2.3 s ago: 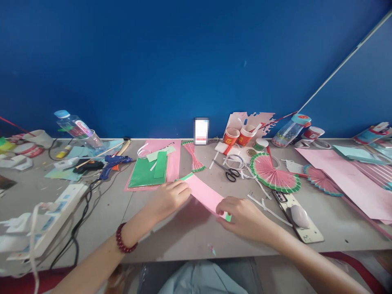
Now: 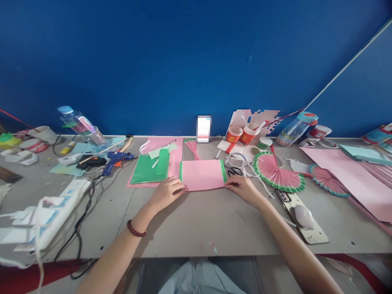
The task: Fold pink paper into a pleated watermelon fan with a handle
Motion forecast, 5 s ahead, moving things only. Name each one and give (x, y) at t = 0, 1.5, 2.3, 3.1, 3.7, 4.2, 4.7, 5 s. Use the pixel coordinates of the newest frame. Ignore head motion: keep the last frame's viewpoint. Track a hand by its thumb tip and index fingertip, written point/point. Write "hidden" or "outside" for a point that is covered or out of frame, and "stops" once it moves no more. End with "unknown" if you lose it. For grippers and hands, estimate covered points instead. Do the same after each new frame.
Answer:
left hand: (184, 190)/(187, 190) (213, 192)/(215, 189) (223, 185)/(225, 186) (221, 184)/(227, 187) stops
right hand: (227, 185)/(226, 187) (229, 184)/(225, 185) (230, 183)/(229, 184) (231, 184)/(230, 186) (230, 185)/(231, 187) (239, 190)/(228, 186) (239, 197)/(229, 189) (239, 197)/(230, 188)

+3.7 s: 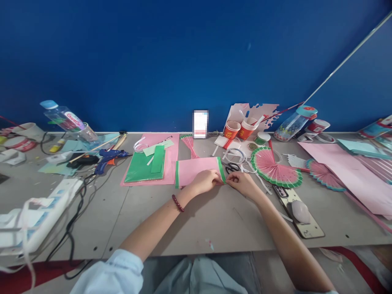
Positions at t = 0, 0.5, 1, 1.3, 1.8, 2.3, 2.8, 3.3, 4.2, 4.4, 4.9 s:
left hand: (217, 182)/(223, 185) (220, 182)/(224, 187) (218, 183)/(224, 187) (217, 182)/(224, 186) (217, 182)/(223, 187) (215, 180)/(222, 176) (219, 181)/(221, 179) (212, 182)/(217, 179) stops
right hand: (227, 181)/(228, 183) (235, 187)/(225, 182) (236, 193)/(226, 185) (235, 193)/(227, 185) (235, 194)/(225, 184) (234, 194)/(225, 185) (232, 195)/(221, 186) (231, 195)/(219, 186) (229, 196)/(217, 188) (227, 196)/(217, 187) (225, 194)/(218, 188)

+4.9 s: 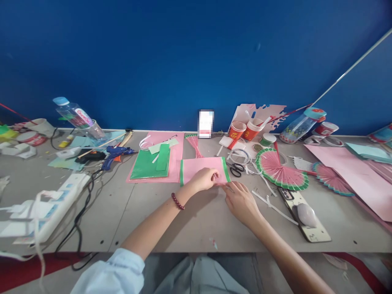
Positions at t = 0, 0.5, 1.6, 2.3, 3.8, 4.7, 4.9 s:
left hand: (215, 182)/(219, 179) (215, 183)/(214, 181) (216, 185)/(213, 187) (214, 185)/(215, 186) (207, 189)/(208, 190) stops
right hand: (229, 194)/(222, 188) (227, 197)/(221, 186) (226, 199)/(218, 187) (228, 199)/(219, 189) (224, 204)/(218, 194) stops

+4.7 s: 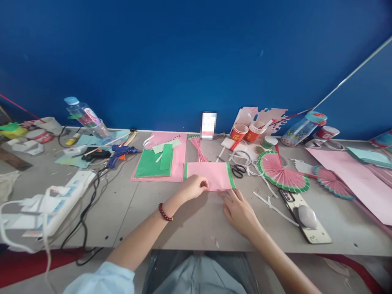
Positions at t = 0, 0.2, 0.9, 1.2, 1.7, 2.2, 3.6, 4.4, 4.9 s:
left hand: (208, 189)/(207, 190) (208, 189)/(208, 191) (207, 189)/(208, 191) (209, 190)/(208, 191) (209, 190)/(208, 191) (209, 189)/(208, 190) (208, 189)/(208, 190) (208, 190)/(208, 190) (203, 191)/(197, 193)
right hand: (226, 203)/(218, 192) (226, 204)/(218, 192) (222, 205)/(214, 192) (221, 205)/(213, 193) (219, 205)/(211, 192) (218, 204)/(211, 192) (217, 206)/(213, 194) (217, 205)/(213, 193) (215, 206)/(210, 193)

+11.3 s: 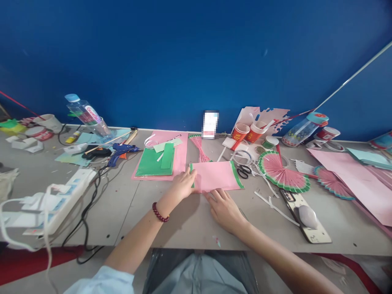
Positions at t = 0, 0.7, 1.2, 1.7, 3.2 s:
left hand: (198, 190)/(195, 179) (199, 191)/(202, 194) (196, 190)/(199, 193) (193, 194)/(198, 193) (195, 186)/(193, 192)
right hand: (212, 205)/(204, 193) (211, 206)/(204, 192) (212, 206)/(203, 192) (211, 206)/(202, 192) (205, 190)/(204, 187)

